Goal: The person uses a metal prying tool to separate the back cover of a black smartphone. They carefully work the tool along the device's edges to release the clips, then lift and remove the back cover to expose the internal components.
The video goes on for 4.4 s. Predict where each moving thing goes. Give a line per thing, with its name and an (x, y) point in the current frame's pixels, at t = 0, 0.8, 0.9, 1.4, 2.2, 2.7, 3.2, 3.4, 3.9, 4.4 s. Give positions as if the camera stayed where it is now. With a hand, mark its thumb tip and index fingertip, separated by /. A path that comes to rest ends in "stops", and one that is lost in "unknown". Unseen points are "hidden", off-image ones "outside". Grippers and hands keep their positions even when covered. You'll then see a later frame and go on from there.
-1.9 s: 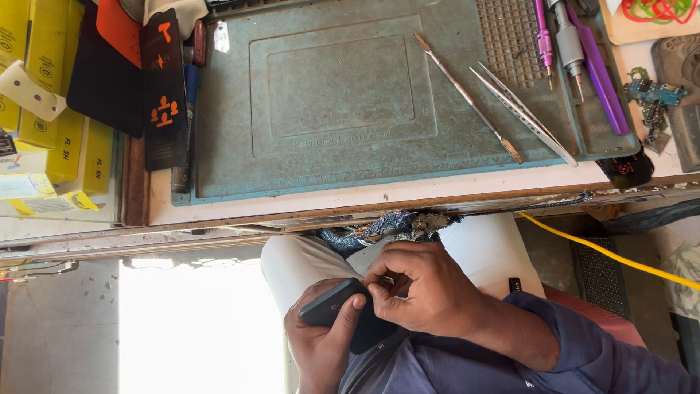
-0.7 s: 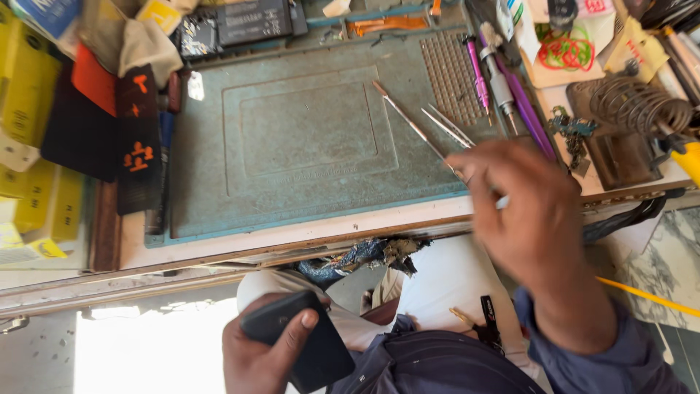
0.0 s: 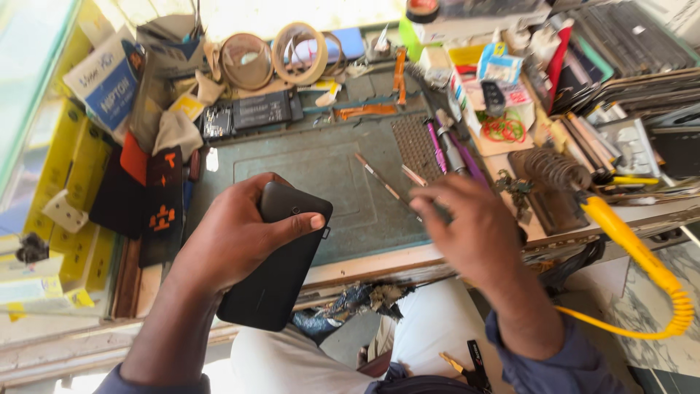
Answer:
black smartphone: (276, 258) (281, 196) (280, 201) (300, 215) (298, 206) (302, 200) (305, 206) (313, 221) (305, 219) (325, 225)
metal prying tool: (393, 190) (393, 190) (393, 190) (393, 190) (390, 193) (438, 214) (411, 245) (406, 251) (405, 257) (428, 271)
black SIM tray: (326, 232) (363, 201) (367, 191) (382, 148) stops
left hand: (321, 224)/(297, 215) (326, 161)/(310, 158) (325, 172)/(300, 160) (341, 204)/(328, 158) (313, 229)/(300, 174) (309, 218)/(311, 197) (315, 223)/(306, 203) (330, 239)/(320, 219) (348, 232)/(300, 211) (358, 237)/(316, 225)
right hand: (417, 205)/(417, 195) (373, 203)/(375, 212) (376, 192)/(375, 194) (391, 147)/(401, 148) (380, 189)/(389, 180) (433, 185)/(427, 166) (367, 226)/(363, 205) (363, 235)/(364, 218) (362, 235)/(362, 221) (387, 253)/(392, 232)

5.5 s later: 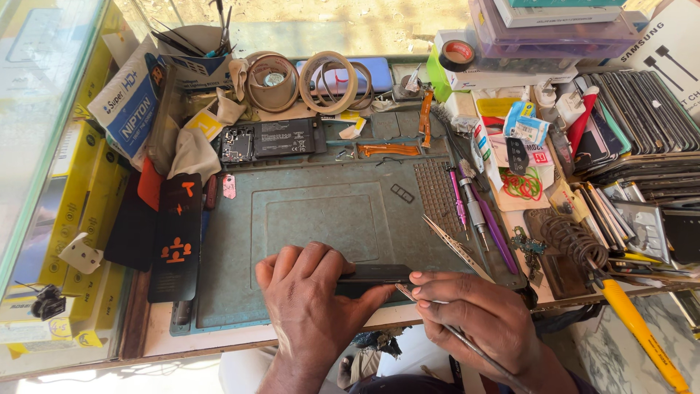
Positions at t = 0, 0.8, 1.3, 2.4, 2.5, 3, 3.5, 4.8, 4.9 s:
black smartphone: (352, 279) (366, 278) (357, 274) (329, 284) (321, 285) (311, 285) (307, 288) (399, 312) (407, 309)
metal prying tool: (457, 334) (460, 328) (422, 346) (370, 363) (367, 366) (358, 372) (359, 384) outside outside
left hand: (393, 290)/(342, 282) (389, 285)/(352, 276) (360, 281)/(352, 278) (332, 286)/(321, 281) (331, 289)/(318, 286) (316, 291)/(315, 276) (318, 293)/(313, 282) (414, 321)/(392, 325) (411, 327)/(398, 326)
right hand: (421, 312)/(429, 306) (410, 306)/(417, 300) (374, 315)/(364, 302) (328, 333)/(320, 321) (322, 336)/(314, 323) (311, 335)/(304, 327) (304, 340)/(310, 343) (417, 370)/(448, 378) (422, 357)/(448, 362)

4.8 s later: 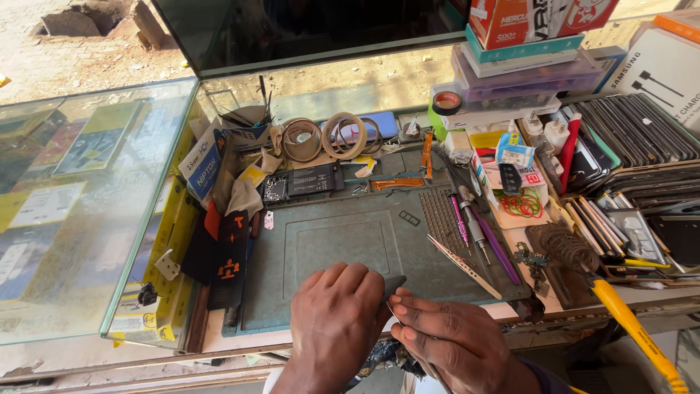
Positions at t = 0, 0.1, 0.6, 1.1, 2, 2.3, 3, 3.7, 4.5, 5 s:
black smartphone: (381, 293) (387, 291) (365, 334) (366, 322) (372, 308) (372, 311) (365, 316) (350, 324) (334, 309) (336, 309)
metal prying tool: (427, 361) (436, 358) outside outside outside (417, 370) (398, 370) (406, 355) (349, 349) (357, 346)
left hand: (395, 302)/(373, 302) (393, 307)/(378, 302) (357, 364)/(357, 323) (347, 355)/(355, 315) (371, 359)/(370, 306) (372, 340)/(368, 307) (375, 345)/(360, 316) (377, 344)/(338, 294) (343, 347)/(294, 259) (342, 355)/(304, 259)
right hand: (393, 335)/(411, 334) (398, 326)/(414, 325) outside outside/(381, 389) (394, 391)/(382, 374) (389, 369)/(385, 355) (377, 373)/(364, 364) (377, 360)/(359, 324) (327, 357)/(300, 308) (341, 354)/(326, 295)

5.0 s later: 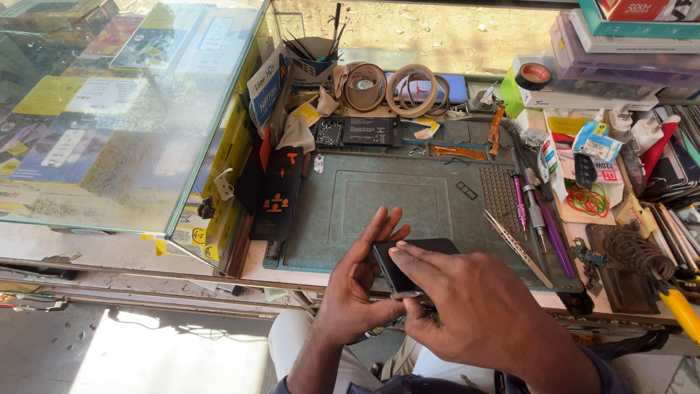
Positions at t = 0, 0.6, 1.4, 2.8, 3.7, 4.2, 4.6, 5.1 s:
black smartphone: (411, 263) (393, 237) (403, 254) (409, 260) (426, 258) (431, 244) (427, 247) (425, 246)
metal prying tool: (429, 302) (475, 294) (470, 296) (456, 321) (509, 317) (542, 293) (541, 286) (538, 284)
left hand: (414, 307)/(380, 207) (421, 269)/(349, 205) (451, 276)/(398, 229) (458, 289)/(415, 262) (448, 285)/(453, 231) (431, 256)/(453, 233) (434, 265)/(454, 238) (439, 263)/(458, 238)
right hand: (411, 306)/(401, 247) (452, 289)/(432, 255) (458, 297)/(449, 279) (422, 317)/(434, 310) (465, 300)/(472, 275) (512, 285)/(510, 273) (497, 278)/(501, 266) (490, 276)/(493, 263)

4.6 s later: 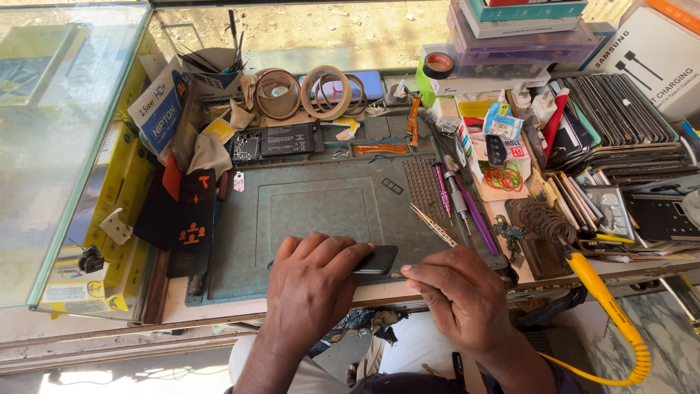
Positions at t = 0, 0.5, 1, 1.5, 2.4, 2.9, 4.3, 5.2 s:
left hand: (351, 277)/(366, 247) (357, 274)/(370, 246) (373, 266)/(381, 239) stops
right hand: (409, 281)/(410, 269) (402, 280)/(401, 268) (410, 275)/(415, 259) (419, 282)/(420, 268) (417, 275)/(422, 262) (416, 276)/(418, 264) (421, 270)/(426, 260) (410, 273)/(417, 263)

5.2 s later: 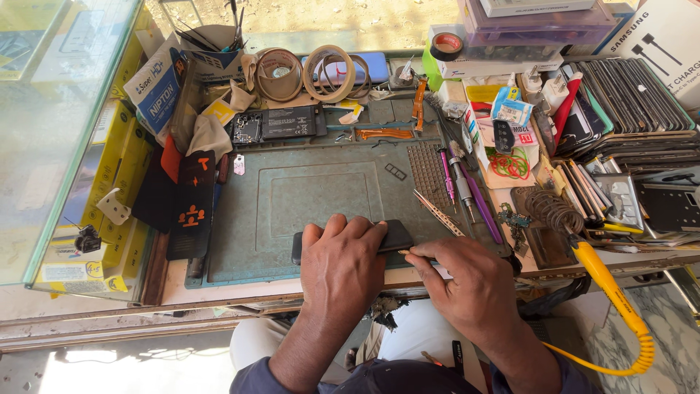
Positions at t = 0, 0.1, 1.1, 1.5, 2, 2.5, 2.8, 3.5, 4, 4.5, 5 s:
metal prying tool: (446, 266) (443, 266) (450, 267) (446, 264) (432, 268) (417, 270) (419, 271) (407, 274) (397, 265) (387, 262) (374, 272)
left hand: (376, 253)/(379, 227) (377, 253)/(379, 227) (373, 245)/(381, 226) (362, 256)/(370, 227) (368, 255)/(363, 232) (352, 254)/(361, 230) (350, 252)/(361, 231) (343, 255)/(359, 236) (320, 260)/(331, 235) (309, 264)/(329, 235) (312, 264)/(328, 237)
right hand: (411, 262)/(419, 252) (407, 263)/(416, 256) (389, 256)/(402, 257) (386, 259)/(397, 255) (375, 263)/(385, 259) (362, 267)/(370, 262) (361, 268)/(371, 263) (352, 272)/(349, 264) (340, 262)/(350, 257) (332, 265)/(340, 259) (309, 274)/(317, 269)

